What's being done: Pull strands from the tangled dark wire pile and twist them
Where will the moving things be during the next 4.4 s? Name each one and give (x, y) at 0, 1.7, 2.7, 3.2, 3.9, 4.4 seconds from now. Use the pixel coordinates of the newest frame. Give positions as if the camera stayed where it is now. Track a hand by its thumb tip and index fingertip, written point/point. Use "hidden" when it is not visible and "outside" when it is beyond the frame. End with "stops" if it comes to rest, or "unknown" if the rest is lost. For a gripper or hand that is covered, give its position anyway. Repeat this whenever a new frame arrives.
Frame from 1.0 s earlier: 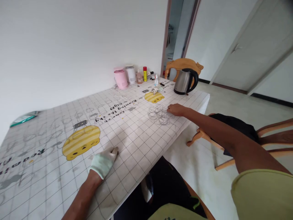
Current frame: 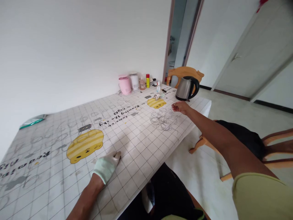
right hand: (171, 104)/(173, 105) (109, 141)/(110, 141) (109, 140)/(108, 137) (108, 143)/(105, 141) (109, 146)/(106, 144) (106, 143)/(102, 139)

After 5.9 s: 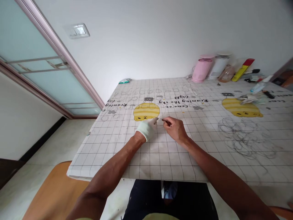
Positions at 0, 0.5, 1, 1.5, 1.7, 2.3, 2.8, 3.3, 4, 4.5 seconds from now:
thin dark wire strand: (160, 119) (162, 119) (163, 121) (163, 124) (163, 125) (162, 126) (161, 119) (162, 122) (160, 119) (161, 119)
left hand: (154, 122)/(157, 120) (159, 122)/(161, 120) (162, 123)/(161, 123) (159, 126)/(159, 129) (158, 128)/(159, 131) (157, 128)/(154, 133) (154, 120)/(154, 127) (160, 123)/(162, 130) (158, 119)/(159, 123) (158, 119)/(160, 124)
right hand: (166, 123)/(161, 122) (168, 121)/(164, 120) (167, 123)/(163, 123) (169, 123)/(165, 124) (169, 125)/(165, 128) (168, 125)/(168, 131) (167, 121)/(166, 124) (165, 120)/(163, 120) stops

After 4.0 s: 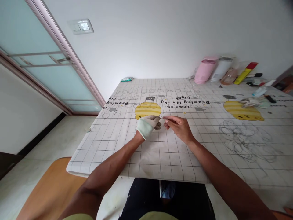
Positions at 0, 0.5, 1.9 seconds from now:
left hand: (159, 118)/(161, 122) (160, 118)/(162, 123) (161, 125)/(162, 130)
right hand: (165, 120)/(163, 118) (166, 119)/(164, 119) (172, 116)/(168, 116)

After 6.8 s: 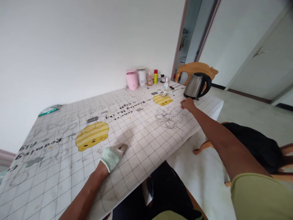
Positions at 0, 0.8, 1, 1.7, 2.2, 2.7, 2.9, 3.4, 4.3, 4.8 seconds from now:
thin dark wire strand: hidden (115, 133) (106, 134) (106, 139) (109, 133) (109, 133) (106, 136) (105, 137) (106, 141) (110, 150)
left hand: (125, 145)/(126, 152) (115, 137)/(116, 133) (104, 136)/(107, 132) (104, 137)/(108, 138) (105, 137)/(108, 137) (106, 136)/(108, 136) (105, 136)/(107, 137) (104, 137)/(106, 139) (108, 143)/(103, 150) (114, 158)/(115, 160)
right hand: (180, 104)/(180, 104) (118, 124)/(120, 124) (108, 132)/(110, 132) (106, 139)/(109, 139) (112, 131)/(112, 135) (109, 131)/(111, 135) (105, 136)/(108, 142) (103, 139)/(106, 142) (105, 137)/(104, 140) (107, 143)/(112, 149)

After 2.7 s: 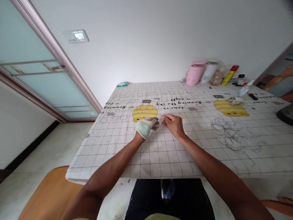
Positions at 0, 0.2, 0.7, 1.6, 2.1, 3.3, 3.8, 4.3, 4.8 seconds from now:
thin dark wire strand: (161, 117) (158, 119) (157, 120) (160, 124) (160, 133) (162, 144) (162, 130) (164, 129) (166, 120)
left hand: (158, 119)/(158, 119) (156, 119)/(158, 120) (156, 119)/(157, 122) (161, 126)/(154, 129) (160, 142)/(161, 143) (160, 153)/(161, 150) (163, 143)/(164, 144) (164, 133)/(165, 135) unknown
right hand: (162, 116)/(161, 120) (158, 119)/(158, 125) (157, 120)/(156, 124) (161, 120)/(158, 122) (161, 126)/(162, 133) (166, 128)/(167, 143) (166, 118)/(161, 121) (165, 121)/(166, 125) (169, 115)/(168, 117)

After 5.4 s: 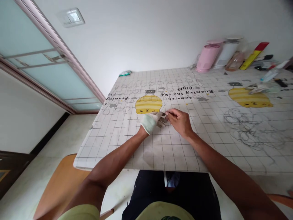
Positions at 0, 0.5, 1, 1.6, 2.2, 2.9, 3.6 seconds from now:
left hand: (162, 113)/(166, 115) (162, 115)/(166, 114) (164, 117)/(165, 120) (164, 118)/(167, 123) (164, 115)/(167, 119) (160, 113)/(162, 116) (165, 120)/(165, 123)
right hand: (166, 113)/(165, 115) (166, 114)/(165, 117) (170, 110)/(166, 111) (177, 103)/(167, 112) (179, 102)/(168, 110) (165, 115)/(162, 115) (171, 111)/(170, 111)

